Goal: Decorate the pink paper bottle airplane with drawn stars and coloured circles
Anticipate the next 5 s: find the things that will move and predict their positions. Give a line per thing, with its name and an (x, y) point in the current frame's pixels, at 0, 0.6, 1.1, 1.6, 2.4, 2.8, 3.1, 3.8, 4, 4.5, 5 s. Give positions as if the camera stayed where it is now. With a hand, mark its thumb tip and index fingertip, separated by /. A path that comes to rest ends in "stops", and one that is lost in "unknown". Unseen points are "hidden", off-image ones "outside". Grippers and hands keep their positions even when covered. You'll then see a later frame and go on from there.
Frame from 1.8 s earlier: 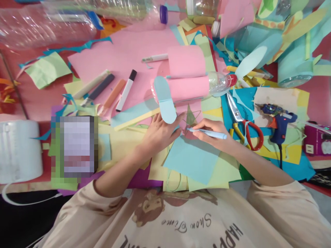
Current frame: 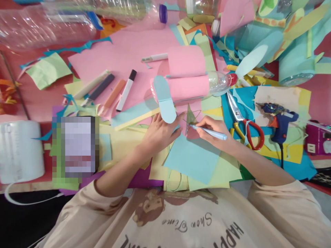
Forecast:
pink paper bottle airplane: (189, 87) (190, 87) (190, 87) (190, 87) (190, 87) (189, 90) (188, 92) (191, 95) stops
light blue marker: (211, 132) (209, 132) (210, 132) (211, 132) (211, 131) (214, 128) (225, 118) (216, 121) (214, 121) (215, 121) (218, 122)
right hand: (196, 130)/(200, 132) (195, 131)/(199, 133) (196, 131)/(200, 133) (197, 130)/(201, 132) (197, 129)/(203, 133) (199, 126)/(204, 130) (211, 113)/(209, 119) (200, 120)/(200, 121) (199, 120)/(199, 122) (199, 120)/(201, 122) (201, 122)/(204, 126)

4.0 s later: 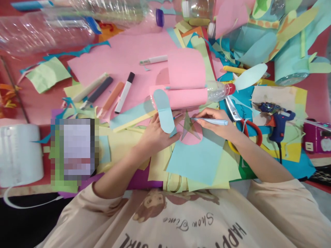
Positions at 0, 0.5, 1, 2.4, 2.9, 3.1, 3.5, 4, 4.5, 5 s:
right hand: (197, 121)/(197, 122) (197, 121)/(199, 123) (199, 123)/(202, 126) (199, 123)/(202, 126) (198, 120)/(200, 122) (199, 121)/(202, 124) (200, 121)/(203, 124) (200, 122)/(204, 125) (200, 120)/(202, 122) (201, 118)/(203, 122)

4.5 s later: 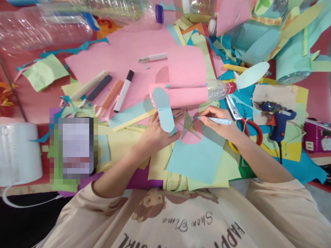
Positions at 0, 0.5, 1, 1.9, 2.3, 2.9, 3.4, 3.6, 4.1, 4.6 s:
left hand: (179, 130)/(183, 115) (180, 130)/(184, 115) (179, 130)/(184, 115) (180, 130)/(184, 115) (180, 130)/(184, 115) (180, 130)/(184, 115) (180, 130)/(184, 115) (180, 130)/(184, 115) (180, 130)/(184, 115) (181, 132)/(184, 127)

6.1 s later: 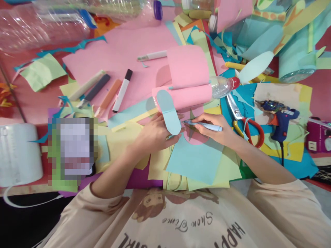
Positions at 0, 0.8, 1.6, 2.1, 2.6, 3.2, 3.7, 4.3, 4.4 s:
right hand: (195, 127)/(193, 127) (196, 126)/(195, 128) (197, 125)/(197, 128) (198, 124)/(199, 127) (200, 120)/(201, 124) (198, 129)/(202, 130) (199, 124)/(201, 125) stops

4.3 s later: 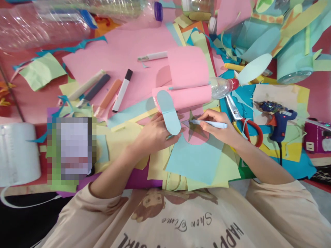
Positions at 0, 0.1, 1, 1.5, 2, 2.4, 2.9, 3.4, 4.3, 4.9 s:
pink paper bottle airplane: (191, 96) (191, 96) (191, 96) (191, 96) (191, 96) (192, 96) (190, 89) (191, 68) (178, 61) (179, 59)
light blue marker: (210, 123) (210, 123) (208, 127) (206, 125) (210, 123) (214, 123) (241, 84) (232, 83) (205, 119) (238, 101)
left hand: (179, 132)/(184, 128) (179, 132)/(184, 128) (180, 132)/(183, 129) (179, 132)/(183, 129) (180, 132)/(183, 129) (179, 132)/(183, 127) (162, 115)/(169, 113) (175, 139)/(187, 134) (167, 117)/(175, 117) (161, 117)/(171, 120)
right hand: (199, 124)/(201, 126) (199, 124)/(201, 126) (197, 129)/(200, 131) (197, 127)/(196, 127) (198, 124)/(200, 126) (202, 121)/(201, 122) (221, 101)/(224, 74) (213, 102)/(221, 77) (194, 132)/(197, 110) (228, 109)/(230, 90)

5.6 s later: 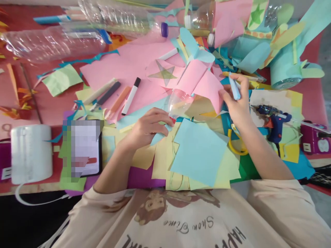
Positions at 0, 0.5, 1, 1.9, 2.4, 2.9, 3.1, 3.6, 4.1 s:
pink paper bottle airplane: (190, 79) (198, 90) (199, 87) (195, 96) (195, 98) (197, 101) stops
light blue marker: (234, 87) (226, 120) (247, 103) (220, 124) (221, 120) (205, 123) (204, 123) (205, 124) (212, 123)
left hand: (164, 124)/(165, 138) (138, 104)/(154, 104) (186, 123)/(189, 106) (184, 130)/(189, 115) (186, 130)/(185, 114) stops
right hand: (219, 93)/(228, 76) (217, 123)/(217, 114) (252, 94)/(231, 94) (214, 121)/(198, 117) (214, 116)/(201, 119) (194, 125)/(193, 124) (193, 125)/(192, 124) (194, 126)/(194, 126) (201, 125)/(203, 125)

